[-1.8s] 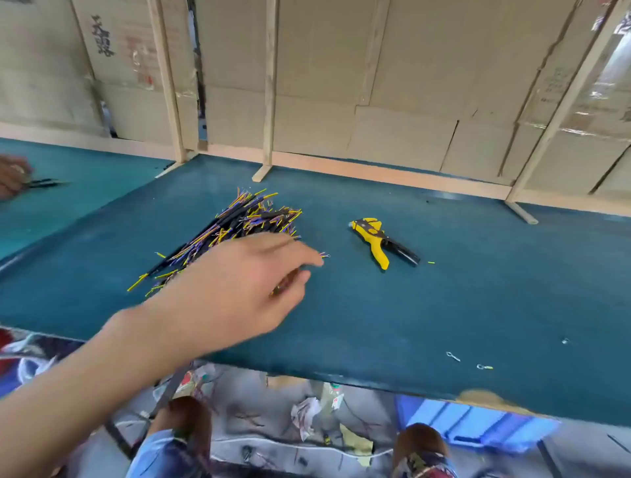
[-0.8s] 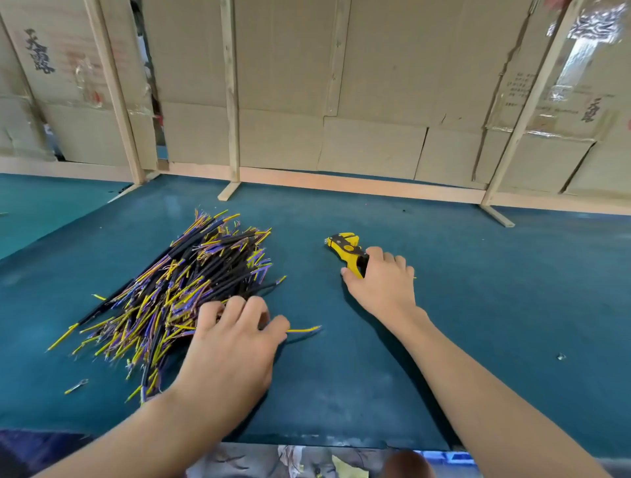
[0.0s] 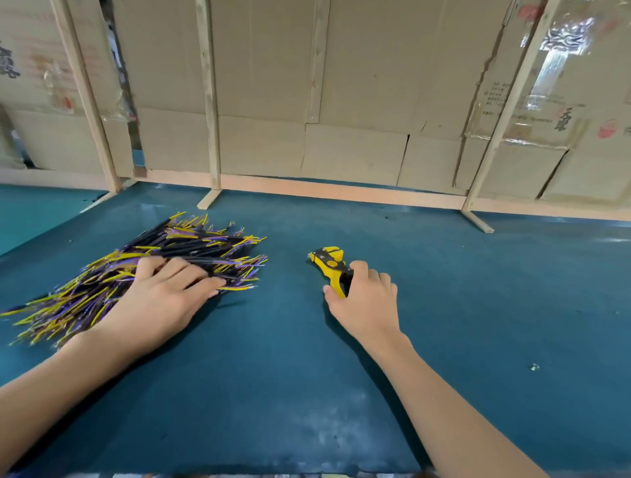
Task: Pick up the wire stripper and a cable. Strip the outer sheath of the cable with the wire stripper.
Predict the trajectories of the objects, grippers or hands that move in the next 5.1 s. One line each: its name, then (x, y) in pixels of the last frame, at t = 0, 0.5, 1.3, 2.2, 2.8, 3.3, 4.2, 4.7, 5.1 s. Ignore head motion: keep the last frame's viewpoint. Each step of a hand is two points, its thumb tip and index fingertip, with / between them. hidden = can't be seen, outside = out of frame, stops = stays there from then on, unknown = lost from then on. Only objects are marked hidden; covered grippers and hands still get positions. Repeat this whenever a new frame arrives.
yellow and black wire stripper: (339, 275) (343, 276) (345, 263) (365, 272) (332, 280) (344, 271) (342, 276) stops
short black cable with colored wires: hidden (279, 273) (284, 293) (312, 276) (263, 284) (267, 292) stops
left hand: (213, 286)/(218, 280) (277, 246)/(289, 239) (291, 274)/(298, 246) (293, 275)/(306, 268) (278, 282)/(281, 277) (290, 290)/(289, 286) (287, 289)/(294, 289) (292, 286)/(293, 285) (288, 291)/(295, 288)
right hand: (327, 283)/(354, 267) (351, 291)/(358, 263) (316, 253)/(309, 251) (336, 265)/(336, 267) (315, 285)/(297, 291) (311, 281)/(315, 273) (309, 290)/(314, 281) stops

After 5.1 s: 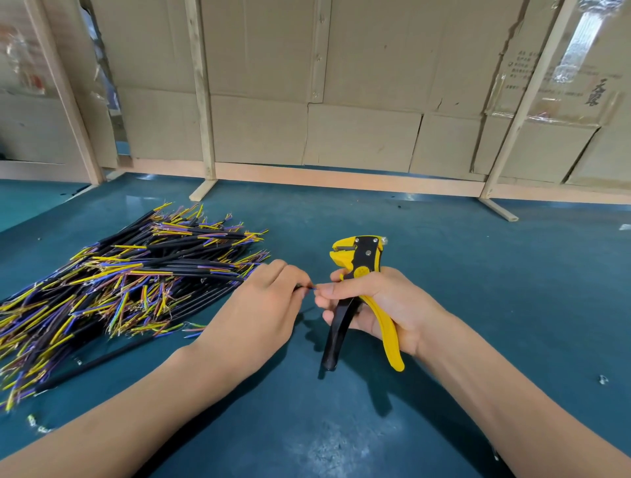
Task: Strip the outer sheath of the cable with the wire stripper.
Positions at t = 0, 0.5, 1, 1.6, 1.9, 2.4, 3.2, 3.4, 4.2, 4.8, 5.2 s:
yellow and black wire stripper: (361, 274) (361, 275) (357, 274) (349, 278) (345, 283) stops
short black cable with colored wires: (276, 293) (275, 296) (272, 295) (263, 278) (258, 275) (252, 272) (257, 279) (258, 279) (255, 280) (257, 279) (265, 278)
left hand: (298, 291)/(305, 288) (303, 281)/(307, 284) (296, 276)/(311, 274) (287, 266)/(295, 254) (279, 259)/(291, 245) (273, 254)/(286, 242) (282, 260)/(288, 256) (284, 260)/(288, 257) (284, 256)/(288, 251) (287, 257)/(292, 245) (301, 263)/(303, 237)
right hand: (320, 295)/(328, 281) (319, 291)/(327, 279) (315, 293)/(322, 276) (316, 287)/(309, 278) (309, 295)/(297, 274) (309, 305)/(306, 300) (310, 302)/(304, 302) (308, 304)/(306, 303) (308, 312)/(306, 303) (307, 312)/(307, 304) (298, 314)/(301, 311)

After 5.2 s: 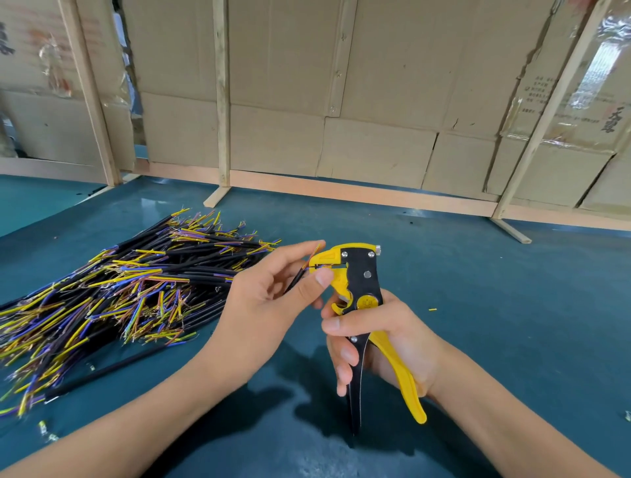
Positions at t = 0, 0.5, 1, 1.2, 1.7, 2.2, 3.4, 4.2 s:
yellow and black wire stripper: (367, 304) (354, 304) (350, 300) (350, 298) (353, 296) (353, 296) (359, 293) (356, 289)
short black cable with colored wires: (286, 291) (281, 288) (264, 282) (263, 284) (265, 281) stops
left hand: (324, 278)/(325, 251) (318, 274)/(323, 255) (311, 271)/(314, 237) (307, 267)/(313, 234) (283, 267)/(303, 227) (285, 266)/(308, 242) stops
right hand: (318, 330)/(321, 327) (317, 330)/(321, 337) (321, 323)/(300, 331) (320, 310)/(300, 326) (322, 320)/(314, 329) (313, 330)/(324, 339) (316, 329)/(335, 334) (317, 324)/(335, 333)

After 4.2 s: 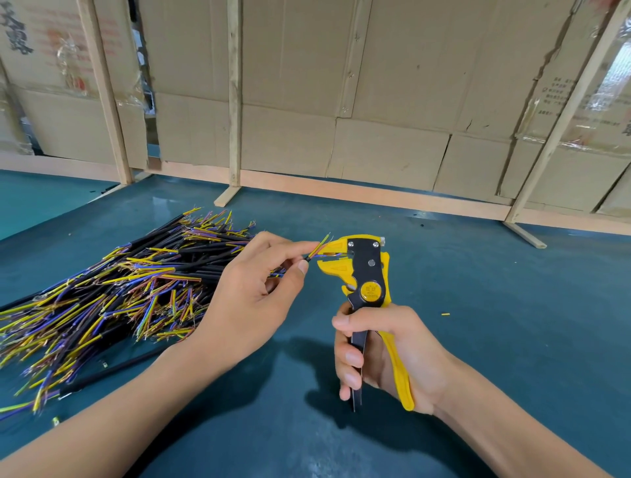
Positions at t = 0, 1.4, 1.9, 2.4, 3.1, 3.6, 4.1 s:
yellow and black wire stripper: (371, 292) (371, 292) (368, 293) (386, 295) (395, 283) (390, 286) (395, 285)
short black cable with colored wires: (275, 278) (273, 275) (273, 272) (235, 248) (290, 281) (292, 286) (299, 291)
left hand: (301, 264)/(319, 247) (293, 264)/(308, 243) (289, 266)/(303, 241) (260, 237)/(262, 223) (316, 278)/(330, 266) (314, 282)/(322, 276) (321, 287)/(330, 279)
right hand: (331, 327)/(349, 336) (328, 321)/(350, 341) (334, 325)/(337, 332) (340, 328)/(347, 331) (345, 294)/(336, 299) (343, 297)/(334, 299) (347, 295)/(344, 298)

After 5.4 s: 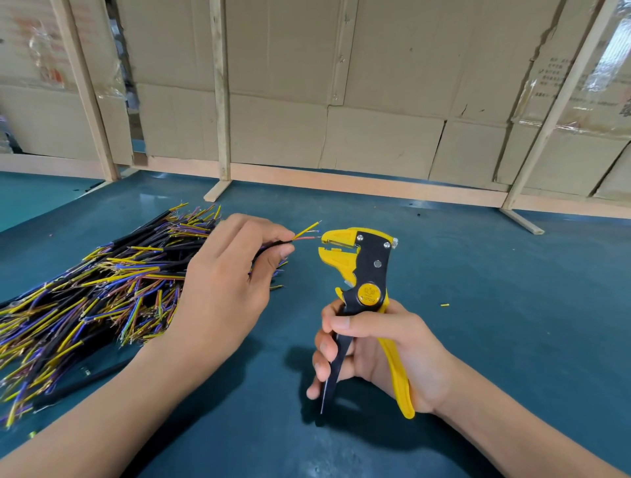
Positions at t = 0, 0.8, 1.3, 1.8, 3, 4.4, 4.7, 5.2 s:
short black cable with colored wires: (258, 252) (259, 246) (259, 248) (260, 247) (265, 253) (275, 259) stops
left hand: (279, 243)/(282, 235) (271, 238)/(278, 230) (276, 240)/(282, 234) (276, 239)/(281, 232) (277, 245)/(294, 238) (288, 246)/(299, 236) stops
right hand: (324, 328)/(327, 337) (326, 331)/(323, 332) (328, 328)/(324, 334) (328, 329)/(326, 333) (323, 333)/(320, 339) (325, 330)/(335, 345) (333, 326)/(354, 343) (324, 335)/(332, 346)

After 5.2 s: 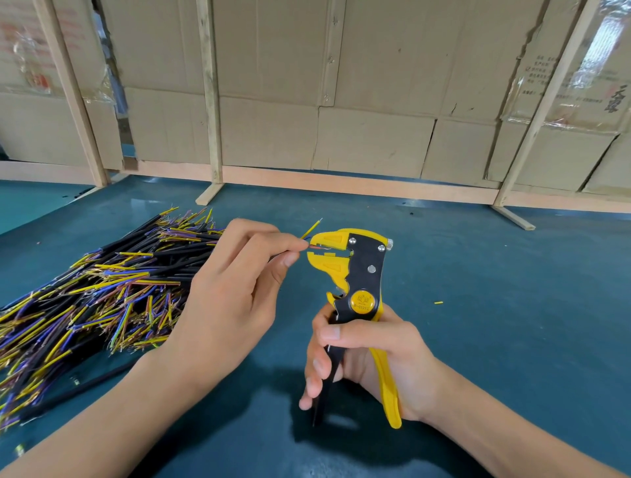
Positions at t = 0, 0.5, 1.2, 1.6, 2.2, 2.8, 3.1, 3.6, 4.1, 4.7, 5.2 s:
yellow and black wire stripper: (362, 302) (362, 302) (365, 299) (365, 300) (364, 300) (365, 300) (366, 300) (371, 292) stops
right hand: (316, 337)/(325, 347) (315, 335)/(324, 344) (316, 330)/(326, 346) (315, 330)/(327, 346) (317, 332)/(327, 346) (317, 332)/(330, 347) (317, 334)/(334, 349) (322, 328)/(351, 342) (319, 331)/(342, 345) stops

